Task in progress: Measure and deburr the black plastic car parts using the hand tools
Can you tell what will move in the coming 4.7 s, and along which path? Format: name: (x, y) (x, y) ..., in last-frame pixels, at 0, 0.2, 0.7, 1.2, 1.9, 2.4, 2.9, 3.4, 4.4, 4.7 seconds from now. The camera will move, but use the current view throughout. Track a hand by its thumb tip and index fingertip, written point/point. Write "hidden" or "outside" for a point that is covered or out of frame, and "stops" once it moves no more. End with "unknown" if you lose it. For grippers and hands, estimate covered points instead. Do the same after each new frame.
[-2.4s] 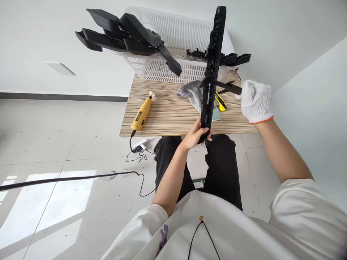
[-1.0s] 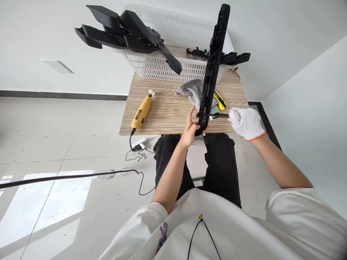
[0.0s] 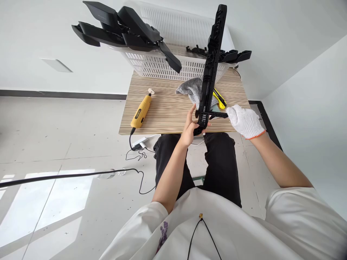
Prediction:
long black plastic car part: (211, 69) (211, 69) (212, 69) (212, 69) (213, 70) (213, 71) (214, 70) (211, 70) (204, 76) (204, 78)
black caliper: (219, 114) (218, 114) (219, 115) (219, 115) (219, 114) (219, 114) (219, 114) (234, 99) (230, 92) (230, 92)
left hand: (199, 125)/(194, 104) (199, 125)/(195, 105) (200, 125)/(194, 105) (200, 125)/(195, 105) (200, 126)/(195, 105) (200, 125)/(195, 105) (200, 125)/(195, 105) (200, 126)/(197, 106) (203, 123)/(201, 109) (204, 111)/(203, 111)
right hand: (229, 111)/(228, 112) (229, 110)/(228, 112) (228, 109)/(231, 114) (229, 109)/(231, 115) (228, 111)/(231, 117) (229, 109)/(232, 117) (226, 109)/(232, 118) (245, 99)/(242, 104) (208, 112)/(206, 105) (204, 109)/(200, 107)

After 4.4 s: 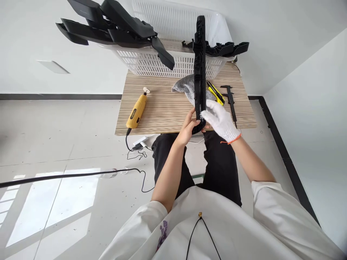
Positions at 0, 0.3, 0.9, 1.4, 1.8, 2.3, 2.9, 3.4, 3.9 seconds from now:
long black plastic car part: (200, 72) (200, 74) (196, 62) (192, 64) (190, 63) (190, 65) stops
yellow and black utility knife: (216, 94) (216, 94) (216, 90) (215, 93) (221, 88) (210, 105) (211, 99) stops
left hand: (200, 121)/(199, 107) (201, 109)/(200, 109) (201, 93)/(194, 95) (192, 85)/(194, 94) (183, 82)/(195, 95) (184, 82)/(193, 89) (184, 81)/(193, 93) stops
right hand: (204, 110)/(203, 103) (200, 107)/(197, 105) (215, 98)/(217, 91) (214, 102)/(216, 97) (217, 97)/(218, 89) (211, 108)/(212, 105) (212, 104)/(213, 102) stops

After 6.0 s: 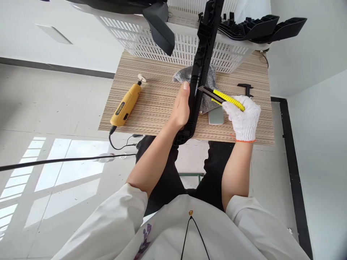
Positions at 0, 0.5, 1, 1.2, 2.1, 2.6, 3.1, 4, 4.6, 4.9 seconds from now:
long black plastic car part: hidden hidden (205, 62) (205, 68) (198, 83) (199, 85) (200, 87) stops
yellow and black utility knife: (222, 98) (226, 96) (227, 97) (227, 100) (224, 106) (222, 103) (224, 99) (223, 100) (225, 99) (227, 98)
right hand: (224, 103)/(225, 102) (226, 103)/(228, 102) (229, 103)/(230, 100) (229, 103)/(230, 102) (225, 110)/(226, 107) (226, 105)/(227, 104) (227, 103)/(228, 102) (226, 104)/(226, 103) (228, 103)/(228, 103) (229, 102)/(230, 102)

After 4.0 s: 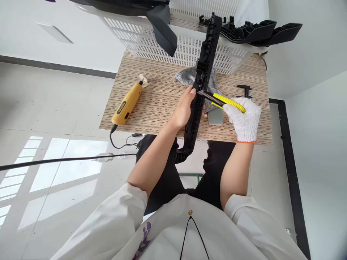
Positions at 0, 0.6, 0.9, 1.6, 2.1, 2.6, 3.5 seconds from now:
long black plastic car part: (201, 87) (201, 88) (201, 88) (201, 89) (201, 88) (204, 90) (193, 115)
yellow and black utility knife: (222, 100) (225, 99) (227, 99) (225, 98) (222, 104) (228, 96) (233, 95)
left hand: (196, 85)/(202, 91) (197, 85)/(203, 91) (197, 84)/(203, 90) (198, 85)/(203, 92) (197, 85)/(203, 90) (205, 92)/(206, 96) (199, 89)/(198, 77)
right hand: (225, 104)/(226, 103) (227, 103)/(228, 103) (229, 103)/(229, 102) (228, 102)/(229, 102) (225, 104)/(226, 104) (230, 100)/(230, 100) (234, 98)/(233, 101)

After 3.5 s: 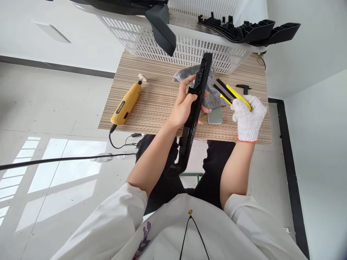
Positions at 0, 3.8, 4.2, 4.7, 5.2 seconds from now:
long black plastic car part: (192, 115) (194, 120) (191, 113) (193, 81) (219, 54)
yellow and black utility knife: (232, 95) (230, 87) (211, 96) (191, 137) (199, 93)
left hand: (198, 89)/(198, 77) (193, 87)/(201, 98) (184, 73)/(186, 91) unknown
right hand: (233, 97)/(233, 100) (237, 95)/(238, 97) (206, 118)/(212, 112) (199, 149)/(202, 139) (200, 113)/(203, 108)

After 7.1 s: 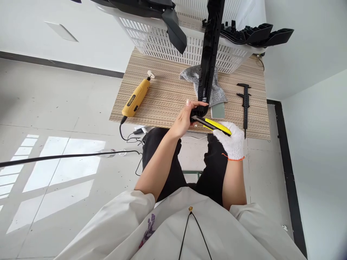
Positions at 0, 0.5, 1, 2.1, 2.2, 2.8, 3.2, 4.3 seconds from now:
long black plastic car part: (210, 51) (215, 48) (219, 56) (217, 52) (218, 50) (218, 48) (217, 45) (213, 47)
yellow and black utility knife: (213, 125) (235, 111) (236, 105) stops
green and white sanding block: (218, 110) (218, 110) (218, 110) (219, 127) (232, 119) (217, 120) (207, 120) (209, 117)
grey cloth: (213, 86) (213, 86) (213, 86) (216, 102) (217, 97) (232, 89) stops
left hand: (186, 98)/(206, 106) (197, 100)/(208, 110) (204, 104)/(210, 109) (198, 103)/(207, 108) (198, 102)/(207, 108) (196, 99)/(208, 107) (189, 96)/(206, 107) (182, 94)/(202, 96)
right hand: (213, 129)/(216, 123) (231, 119)/(236, 111) (229, 112)/(237, 102) (222, 128)/(224, 122) (246, 118)/(241, 114) unknown

